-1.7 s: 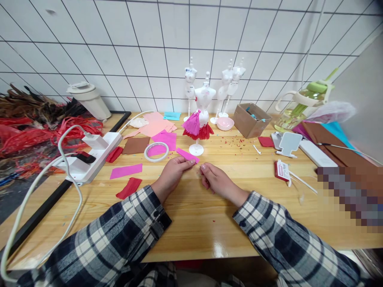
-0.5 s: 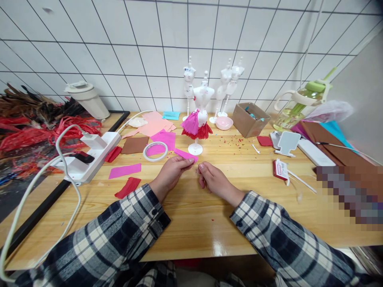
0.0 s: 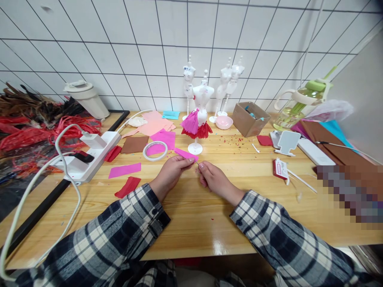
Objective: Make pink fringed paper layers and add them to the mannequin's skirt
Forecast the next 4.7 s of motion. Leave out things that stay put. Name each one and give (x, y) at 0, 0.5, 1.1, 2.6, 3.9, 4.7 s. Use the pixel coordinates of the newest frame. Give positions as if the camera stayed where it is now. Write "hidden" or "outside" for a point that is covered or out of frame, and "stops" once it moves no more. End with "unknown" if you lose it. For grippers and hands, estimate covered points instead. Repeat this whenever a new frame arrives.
small black thread snips: (199, 167) (199, 167) (199, 168) (211, 161) (198, 165) (198, 165)

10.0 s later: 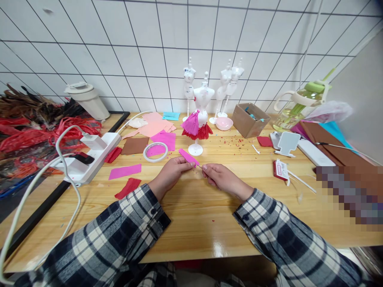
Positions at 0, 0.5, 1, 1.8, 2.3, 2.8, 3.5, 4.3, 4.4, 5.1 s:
small black thread snips: (202, 168) (202, 168) (202, 168) (201, 167) (201, 167) (202, 168) (202, 168) (201, 169) (202, 170) (207, 182)

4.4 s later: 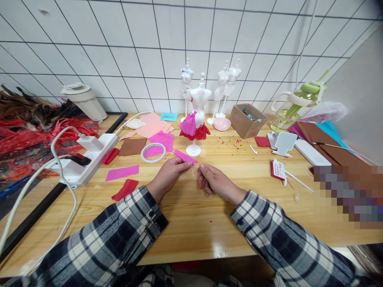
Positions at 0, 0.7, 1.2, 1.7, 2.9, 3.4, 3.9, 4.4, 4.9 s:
small black thread snips: (200, 171) (205, 183) (205, 182) (205, 182) (199, 168) stops

